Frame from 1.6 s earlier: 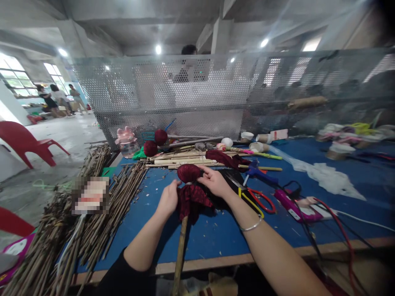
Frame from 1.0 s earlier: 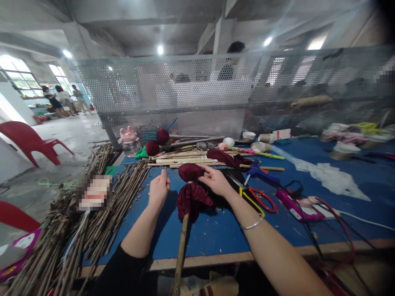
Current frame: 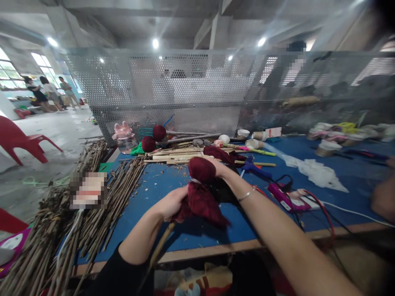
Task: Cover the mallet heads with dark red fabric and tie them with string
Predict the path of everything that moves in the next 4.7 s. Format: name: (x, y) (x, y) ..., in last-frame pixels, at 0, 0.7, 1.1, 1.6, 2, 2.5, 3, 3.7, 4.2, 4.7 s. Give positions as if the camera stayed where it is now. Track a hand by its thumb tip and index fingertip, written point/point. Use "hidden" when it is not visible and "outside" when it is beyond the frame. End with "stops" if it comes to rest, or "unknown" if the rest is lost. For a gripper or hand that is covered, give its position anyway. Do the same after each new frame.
bamboo mallet with dark red fabric head: (195, 200) (180, 189) (185, 196) (191, 197) (184, 195) (174, 195) (172, 197) (177, 208) stops
thin pale string: (196, 181) (189, 169) (186, 178) (189, 176) (190, 175) (180, 178) (180, 178) (187, 181) (191, 182) (192, 184)
left hand: (198, 188)/(203, 200) (181, 173)/(185, 188) (180, 173)/(198, 192) (194, 175)/(194, 178) (182, 172)/(189, 179) (174, 173)/(178, 180) (178, 178)/(177, 181) (185, 187)/(173, 186) (193, 191)/(186, 198) (188, 187)/(189, 186)
right hand: (195, 169)/(196, 170) (196, 166)/(197, 166) (195, 176)/(191, 166) (198, 176)/(191, 164) (197, 173)/(195, 173) (189, 184)/(187, 183) (186, 184)/(187, 185) (198, 178)/(199, 180) (196, 178)/(198, 180) (196, 183)/(201, 182)

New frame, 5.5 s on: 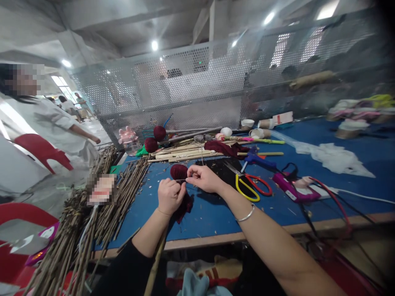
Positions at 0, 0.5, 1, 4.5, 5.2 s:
blue hot glue gun: (258, 160) (258, 160) (258, 160) (213, 175) (258, 161)
thin pale string: (183, 181) (185, 181) (185, 181) hidden (178, 171)
left hand: (185, 185)/(179, 195) (183, 183)/(187, 181) (183, 188)/(187, 175) unknown
right hand: (187, 180)/(190, 179) (186, 184)/(188, 180) (184, 188)/(191, 186) (217, 180)/(211, 171) (191, 175)/(187, 153)

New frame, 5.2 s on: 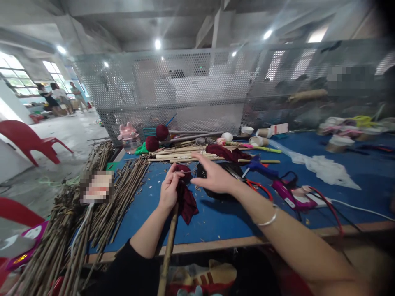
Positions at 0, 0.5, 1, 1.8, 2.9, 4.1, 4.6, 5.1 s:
bamboo mallet with dark red fabric head: (181, 201) (180, 203) (186, 200) (198, 221) (190, 203) (193, 190) (189, 195) (190, 192)
thin pale string: (184, 173) hidden hidden (199, 197) (193, 182) (192, 171) (182, 174) (183, 174)
left hand: (177, 175)/(184, 175) (183, 180)/(186, 172) (195, 197)/(187, 182) (201, 213)/(204, 217) unknown
right hand: (198, 178)/(194, 155) (185, 176)/(182, 180) (198, 175)/(196, 181) (191, 172)/(195, 175) (198, 176)/(188, 160) (199, 169)/(195, 155) (196, 173)/(191, 161) (197, 171)/(193, 161)

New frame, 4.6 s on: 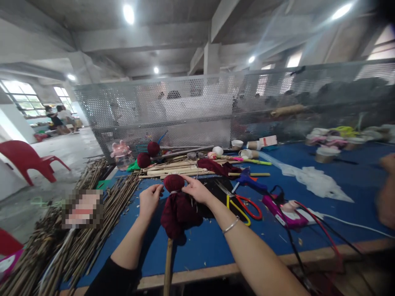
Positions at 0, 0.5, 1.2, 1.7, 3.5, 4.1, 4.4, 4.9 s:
bamboo mallet with dark red fabric head: (175, 214) (176, 210) (179, 209) (175, 206) (170, 233) (173, 227) (171, 223) (172, 230)
thin pale string: (168, 191) (169, 191) (173, 192) (179, 186) hidden (181, 202) (174, 203) hidden
left hand: (162, 186)/(164, 188) (166, 188)/(165, 194) (168, 190)/(168, 195) (178, 191)/(181, 194) (162, 204)/(176, 212) (169, 209)/(167, 209) (130, 204)/(129, 195) (165, 201)/(173, 203)
right hand: (182, 189)/(177, 177) (182, 187)/(180, 177) (185, 185)/(183, 176) (183, 184)/(183, 177) (174, 198)/(168, 183) (183, 198)/(177, 184) stops

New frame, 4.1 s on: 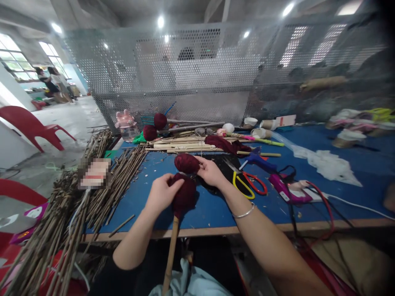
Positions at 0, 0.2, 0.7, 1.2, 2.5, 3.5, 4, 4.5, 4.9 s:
bamboo mallet with dark red fabric head: (182, 196) (180, 192) (182, 198) (187, 201) (178, 207) (168, 181) (179, 200) (182, 201) (178, 204)
blue hot glue gun: (259, 160) (259, 160) (259, 160) (259, 160) (259, 160) (259, 160) (255, 158) (240, 153) (204, 187)
thin pale string: (190, 175) (183, 176) hidden hidden hidden hidden hidden (179, 166) (176, 166)
left hand: (179, 180)/(177, 180) (141, 173)/(139, 165) (177, 173)/(183, 175) (186, 174)/(192, 176) (170, 183)/(175, 183) (154, 159)/(153, 163) (170, 177)/(172, 181) (172, 178)/(174, 185) (172, 177)/(173, 184)
right hand: (193, 172)/(186, 158) (191, 172)/(186, 158) (191, 172)/(186, 156) (192, 171)/(189, 153) (170, 176)/(169, 164) outside (262, 165)/(261, 161) (234, 163)/(236, 166) (203, 195)/(205, 198)

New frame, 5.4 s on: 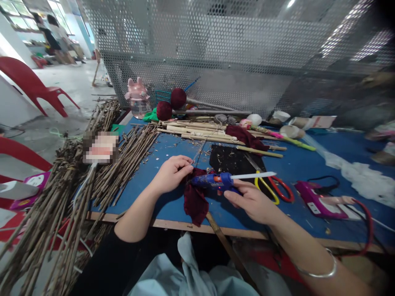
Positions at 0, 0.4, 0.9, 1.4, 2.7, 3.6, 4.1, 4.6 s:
blue hot glue gun: (217, 181) (217, 182) (211, 196) (196, 218) (288, 148) (296, 137) (302, 154) (318, 132)
loose dark red fabric piece: (244, 136) (244, 136) (244, 136) (244, 136) (244, 136) (251, 135) (252, 137) (257, 137)
right hand: (223, 191)/(215, 189) (222, 192)/(215, 186) (221, 204)/(210, 188) (213, 232)/(200, 208) (296, 158)/(295, 148) (302, 148)/(301, 136) (302, 151)/(306, 151) (304, 138)/(312, 136)

